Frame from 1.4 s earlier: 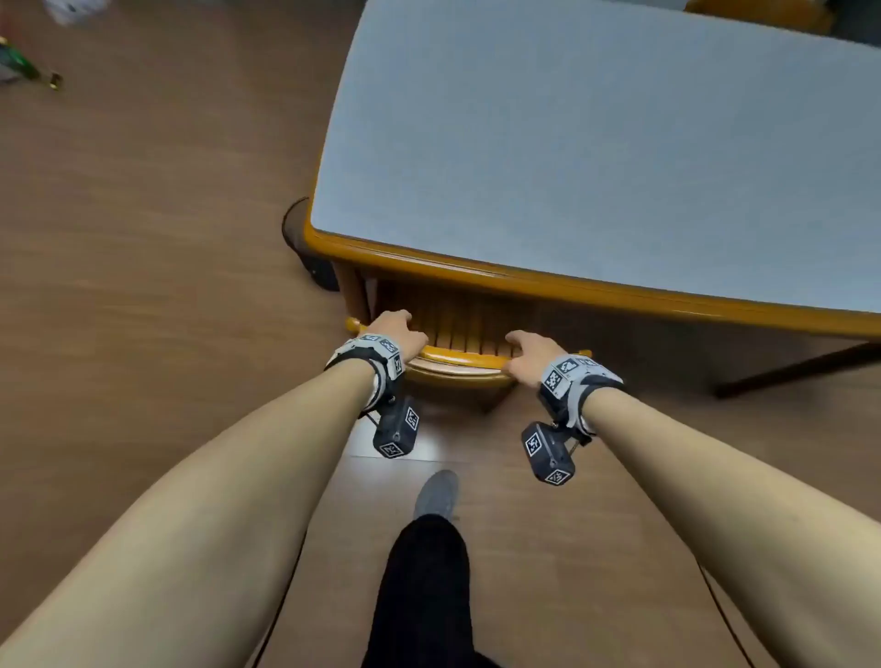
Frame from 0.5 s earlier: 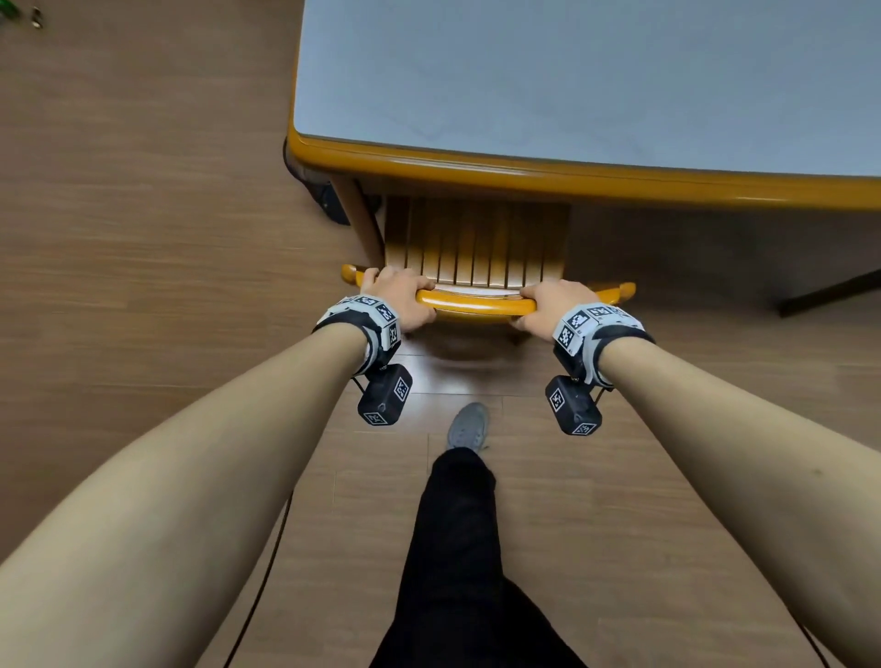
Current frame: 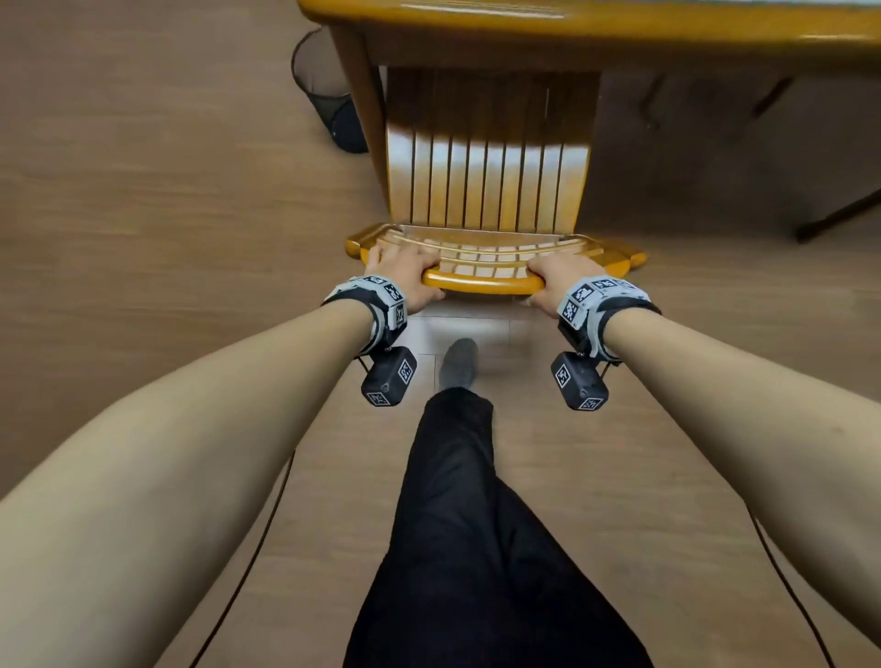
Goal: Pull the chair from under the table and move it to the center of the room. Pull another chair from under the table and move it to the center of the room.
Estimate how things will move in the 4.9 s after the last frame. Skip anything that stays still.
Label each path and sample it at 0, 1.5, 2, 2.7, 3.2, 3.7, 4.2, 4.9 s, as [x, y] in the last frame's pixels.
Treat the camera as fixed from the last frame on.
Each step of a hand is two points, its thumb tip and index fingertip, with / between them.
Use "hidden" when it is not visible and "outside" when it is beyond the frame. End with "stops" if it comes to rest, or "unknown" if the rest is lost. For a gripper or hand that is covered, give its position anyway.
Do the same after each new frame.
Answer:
yellow wooden slatted chair: [485, 207] [521, 444] [513, 447] [511, 431] [530, 432] [530, 432] [530, 432] hidden
left hand: [443, 291]/[441, 260] outside outside outside outside outside outside outside
right hand: [521, 300]/[534, 287] outside outside outside outside [74, 564]/[135, 485] outside/[40, 121] outside

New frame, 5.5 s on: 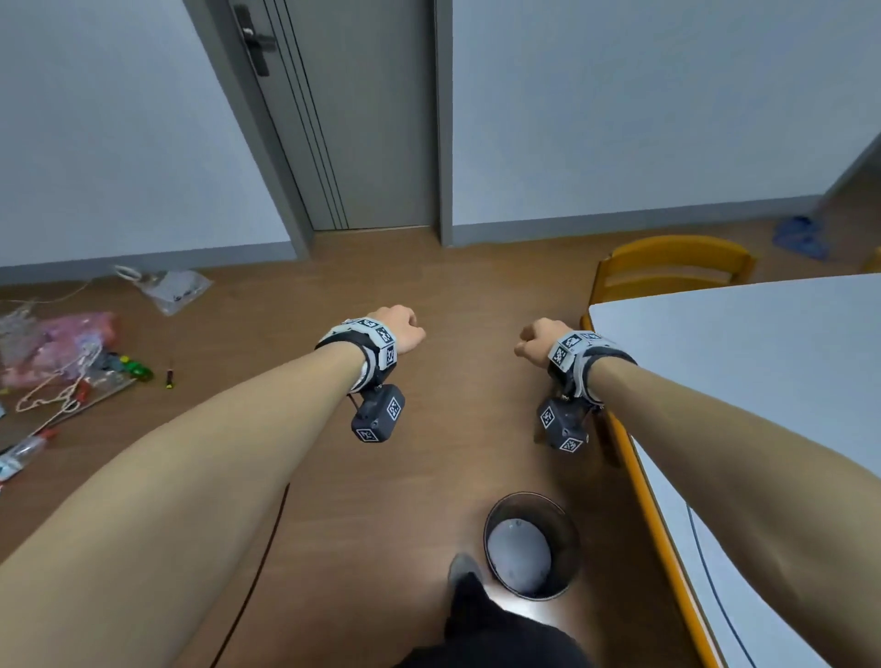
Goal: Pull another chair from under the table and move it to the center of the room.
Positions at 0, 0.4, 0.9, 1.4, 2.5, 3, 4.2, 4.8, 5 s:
yellow wooden slatted chair: [672, 269] [672, 269] [672, 269] [672, 269] [670, 265] [665, 271] [602, 217] [513, 205] [480, 205]
left hand: [419, 334]/[414, 333] [453, 209]/[450, 210] [532, 172]/[532, 178] [632, 172]/[633, 180] [685, 240]/[704, 248] [682, 245]/[700, 253] [563, 202]/[579, 202] [465, 200]/[478, 198] [431, 205]/[443, 201]
right hand: [517, 349]/[526, 343] [524, 245]/[534, 247] [588, 211]/[596, 224] [653, 208]/[665, 222] [638, 243]/[640, 256] [635, 251]/[638, 256] [551, 221]/[560, 228] [463, 229]/[475, 229] [434, 235]/[444, 233]

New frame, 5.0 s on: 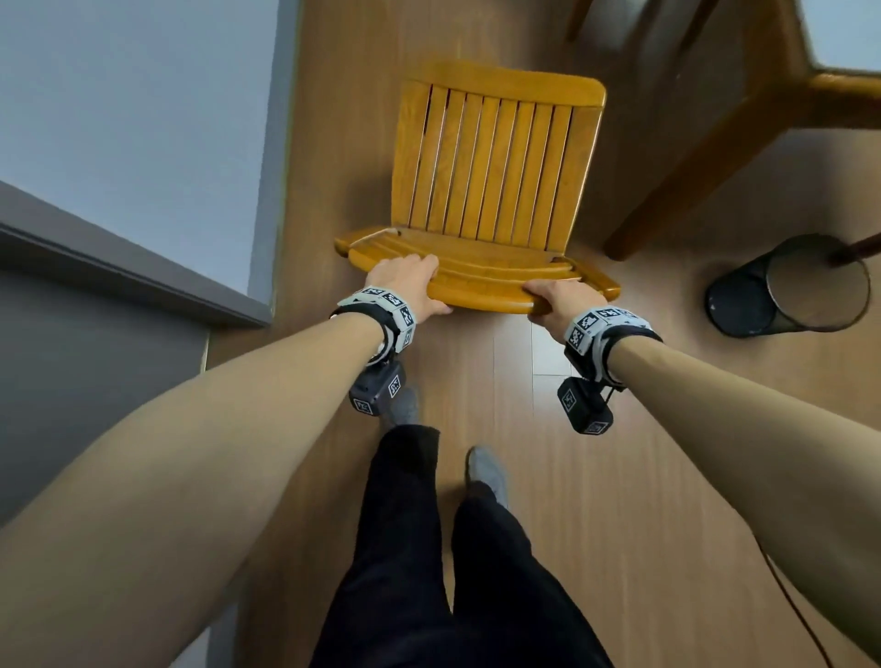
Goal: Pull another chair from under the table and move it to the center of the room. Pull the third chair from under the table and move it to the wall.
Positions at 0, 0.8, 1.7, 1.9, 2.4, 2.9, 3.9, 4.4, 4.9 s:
yellow wooden slatted chair: [489, 196] [548, 551] [460, 404] stops
yellow wooden slatted chair: [633, 16] [633, 16] [633, 16] [633, 16] [633, 16] [633, 16] outside outside outside
left hand: [451, 307]/[429, 279] outside/[544, 655] [834, 532]/[772, 487] [880, 422]/[819, 383] [719, 73]/[674, 67] outside outside outside outside
right hand: [534, 312]/[522, 291] [668, 602]/[642, 601] outside/[876, 449] outside [849, 52]/[809, 47] outside outside outside outside

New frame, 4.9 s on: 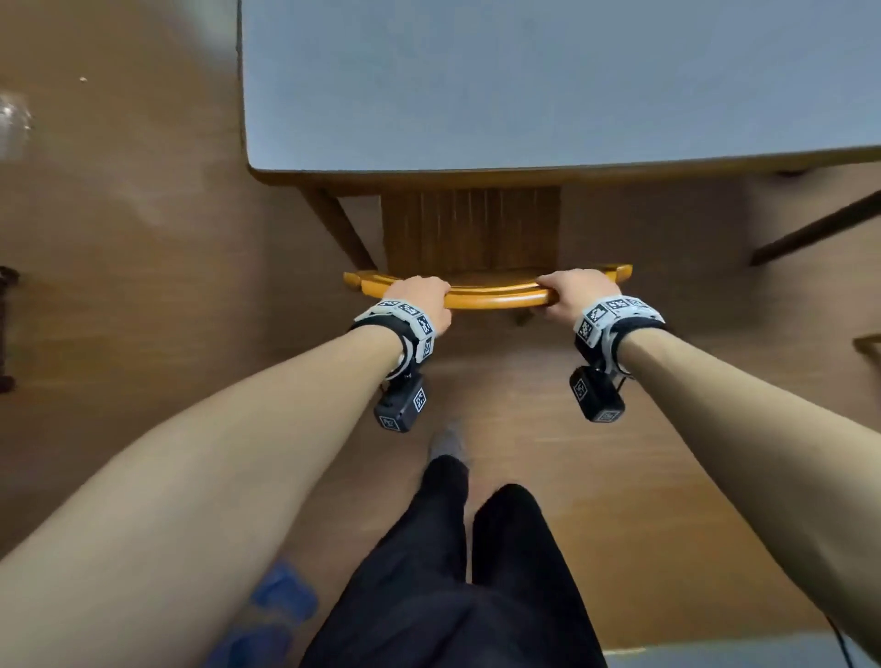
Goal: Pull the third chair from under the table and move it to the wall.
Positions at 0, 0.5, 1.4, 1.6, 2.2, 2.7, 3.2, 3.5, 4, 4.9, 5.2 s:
yellow wooden slatted chair: [475, 259] [466, 329] [323, 433] [279, 457] [136, 475] [90, 422] [93, 438] [115, 451] [145, 481] [223, 637] outside
left hand: [447, 305]/[448, 294] [397, 382]/[401, 378] [236, 444]/[259, 429] [194, 441]/[230, 429] [76, 413]/[121, 416] [85, 338]/[118, 355] [101, 347]/[126, 366] [125, 371]/[147, 388] [154, 418]/[163, 425] [295, 582]/[305, 584] [365, 647]/[367, 645]
right hand: [535, 309]/[542, 303] [482, 418]/[494, 418] [277, 532]/[300, 522] [224, 544]/[251, 531] [68, 513]/[102, 515] [42, 414]/[65, 436] [60, 424]/[69, 444] [82, 449]/[77, 463] [101, 508]/[102, 517] outside outside

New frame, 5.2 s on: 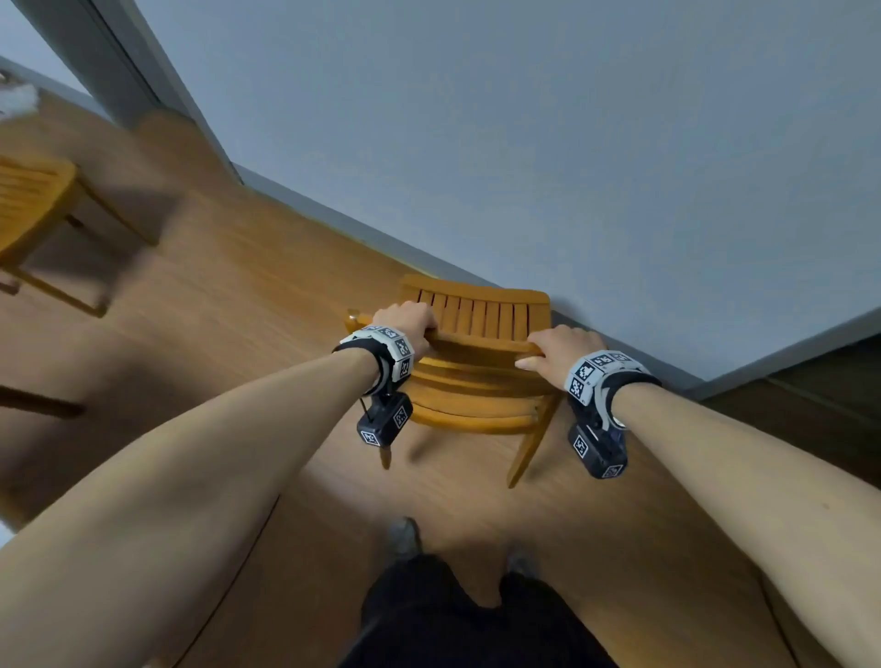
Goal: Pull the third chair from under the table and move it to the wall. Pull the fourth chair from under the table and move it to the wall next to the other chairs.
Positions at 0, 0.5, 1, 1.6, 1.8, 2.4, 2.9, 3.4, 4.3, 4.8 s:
yellow wooden slatted chair: [472, 351] [507, 290] [493, 307] [470, 323] [466, 308] [505, 355] stops
left hand: [431, 344]/[431, 344] [454, 298]/[461, 302] [431, 329]/[444, 326] [403, 343]/[418, 331] [360, 322]/[371, 301] [77, 287]/[75, 264] outside outside outside outside
right hand: [515, 357]/[536, 358] [526, 333]/[543, 340] [503, 366]/[512, 370] [487, 378]/[488, 381] [443, 342]/[445, 332] [239, 252]/[236, 246] outside/[7, 169] outside outside outside

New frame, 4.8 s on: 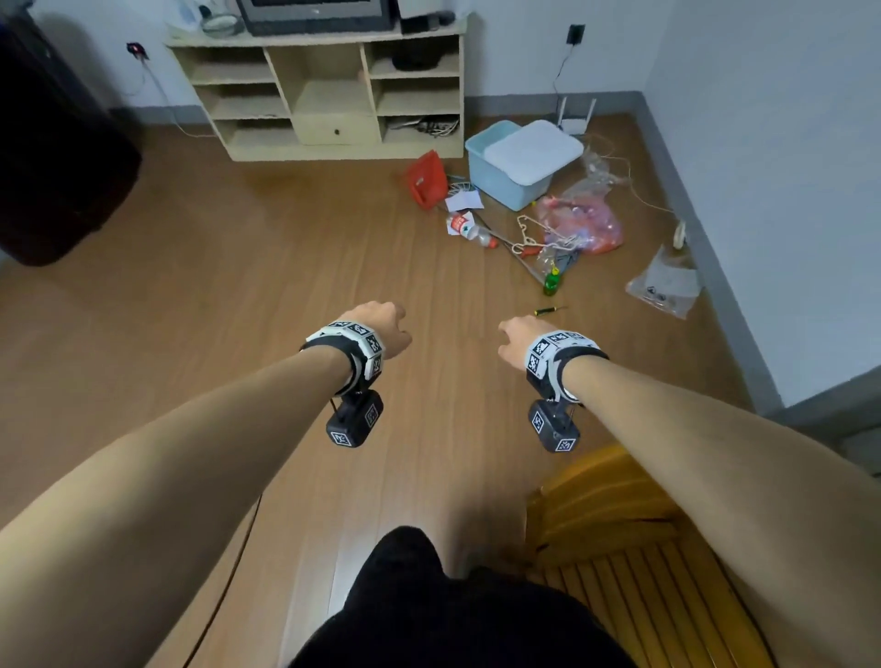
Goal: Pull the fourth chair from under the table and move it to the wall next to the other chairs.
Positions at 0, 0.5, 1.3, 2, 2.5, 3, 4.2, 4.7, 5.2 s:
yellow wooden slatted chair: [640, 565] [640, 565] [640, 565] [640, 565] [632, 595] [640, 606] outside outside outside
left hand: [406, 331]/[400, 311] [579, 229]/[575, 230] [763, 439]/[791, 459] [666, 481]/[677, 510] [669, 437]/[671, 464] [690, 455]/[696, 460] outside outside outside
right hand: [506, 345]/[507, 333] [636, 308]/[646, 313] [722, 511]/[734, 536] [580, 490]/[579, 512] [583, 461]/[577, 469] [605, 470]/[592, 481] outside outside unknown

